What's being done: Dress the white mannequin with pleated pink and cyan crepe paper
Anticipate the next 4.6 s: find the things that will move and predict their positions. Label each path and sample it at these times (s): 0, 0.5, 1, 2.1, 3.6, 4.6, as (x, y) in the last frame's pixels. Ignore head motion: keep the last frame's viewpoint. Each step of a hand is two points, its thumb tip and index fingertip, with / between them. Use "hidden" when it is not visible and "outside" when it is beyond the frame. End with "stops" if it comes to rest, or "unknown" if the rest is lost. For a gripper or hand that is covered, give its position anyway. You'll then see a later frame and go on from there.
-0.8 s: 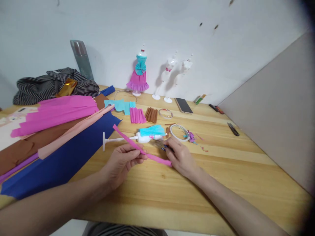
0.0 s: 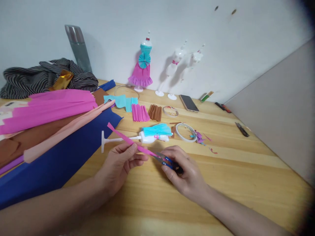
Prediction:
blue thread snips: (167, 162) (166, 162) (167, 162) (163, 162) (161, 163) (160, 163)
left hand: (142, 145)/(142, 147) (140, 142)/(141, 146) (143, 143)/(143, 148) (152, 157)/(150, 153) (152, 158)/(150, 155) (154, 159)/(152, 155)

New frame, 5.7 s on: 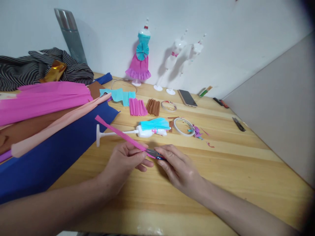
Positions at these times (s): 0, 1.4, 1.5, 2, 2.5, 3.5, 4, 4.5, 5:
narrow pink crepe paper strip: (129, 139) (131, 140) (131, 140) (132, 140) (135, 139) stops
left hand: (151, 152)/(148, 148) (152, 158)/(156, 153) (152, 158)/(156, 154) (153, 157)/(156, 154) (150, 150)/(151, 153) (152, 151)/(152, 154) stops

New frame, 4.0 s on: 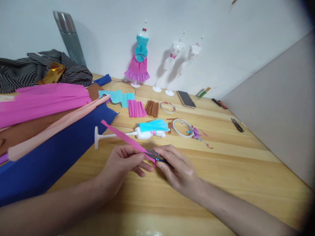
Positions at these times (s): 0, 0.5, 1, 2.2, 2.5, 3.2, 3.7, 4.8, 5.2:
narrow pink crepe paper strip: (132, 142) (132, 141) (134, 143) (138, 144) (139, 144) (139, 146) (139, 145) (144, 156) (144, 158)
blue thread snips: (156, 157) (155, 156) (155, 157) (155, 157) (155, 157) (155, 157) (156, 157) (197, 121) (168, 163)
left hand: (150, 153)/(151, 157) (150, 154)/(151, 158) (151, 154)/(152, 159) (151, 158)/(155, 161) (153, 158)/(155, 162) (153, 160)/(157, 162) (153, 163)/(158, 161) (151, 159)/(154, 162) (149, 158)/(151, 164)
right hand: (158, 162)/(153, 150) (158, 163)/(152, 151) (159, 163)/(151, 152) (158, 163)/(151, 152) (158, 163)/(151, 151) (158, 163)/(152, 151) (158, 162)/(151, 153) (197, 126)/(193, 114) (180, 144)/(178, 142)

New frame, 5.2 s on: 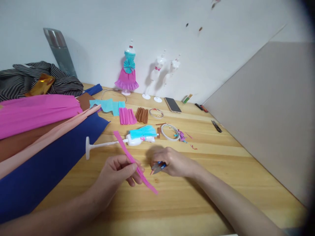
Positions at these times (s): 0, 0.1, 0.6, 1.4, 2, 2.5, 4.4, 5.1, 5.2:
narrow pink crepe paper strip: (134, 164) (134, 163) (133, 158) (135, 148) (171, 125) (169, 126) (135, 176) stops
blue thread snips: (160, 167) (163, 162) (194, 139) (153, 164) stops
white mannequin with pleated cyan paper: (137, 137) (137, 137) (137, 137) (137, 137) (139, 134) (143, 134) (139, 132) stops
pleated pink crepe paper piece: (127, 116) (127, 116) (127, 116) (127, 116) (127, 116) (127, 116) (129, 113) (149, 104) (150, 103)
left hand: (139, 164)/(141, 169) (139, 164)/(142, 169) (140, 160)/(143, 162) (141, 143)/(139, 151) (135, 132)/(138, 131) (143, 135)/(142, 128) unknown
right hand: (168, 148)/(167, 146) (175, 145)/(174, 146) (180, 140)/(176, 142) (153, 156)/(147, 159) (174, 126)/(172, 128) (171, 128)/(169, 130) (132, 119)/(129, 120) (146, 104)/(148, 112) (150, 103)/(151, 111)

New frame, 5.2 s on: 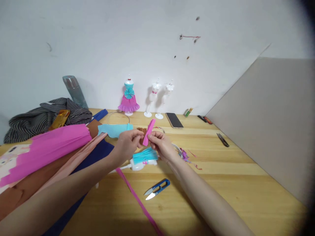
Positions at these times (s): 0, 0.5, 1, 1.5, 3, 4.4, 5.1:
white mannequin with pleated cyan paper: (141, 159) (147, 157) (146, 158) (148, 159) (151, 123) (150, 126) (152, 124)
pleated pink crepe paper piece: (149, 132) (162, 126) (162, 126) (162, 125) (157, 129) (161, 132) (161, 129)
left hand: (138, 136)/(143, 137) (149, 162)/(141, 153) (148, 163)/(139, 157) (148, 167)/(141, 159) (146, 133)/(148, 132) (145, 138)/(149, 130) (151, 132)/(153, 129)
right hand: (147, 134)/(150, 140) (158, 130)/(160, 134) (159, 130)/(161, 134) (159, 130)/(161, 134) (152, 137)/(156, 145) (153, 137)/(152, 133) (152, 136)/(153, 132)

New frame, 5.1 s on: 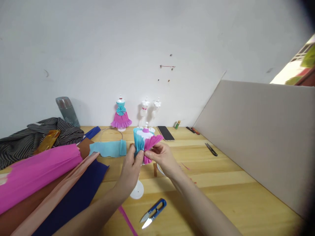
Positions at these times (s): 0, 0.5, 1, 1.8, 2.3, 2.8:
white mannequin with pleated cyan paper: (142, 142) (142, 145) (148, 157) hidden hidden (134, 149)
pleated pink crepe paper piece: (151, 146) (155, 149) (162, 163) (153, 152) (147, 148) (146, 153)
left hand: (142, 150)/(144, 146) (142, 153)/(143, 150) (146, 166)/(144, 150) unknown
right hand: (143, 154)/(144, 149) (144, 158)/(146, 155) (150, 172)/(145, 155) (149, 161)/(144, 154) (148, 155)/(152, 156) (149, 154)/(152, 158)

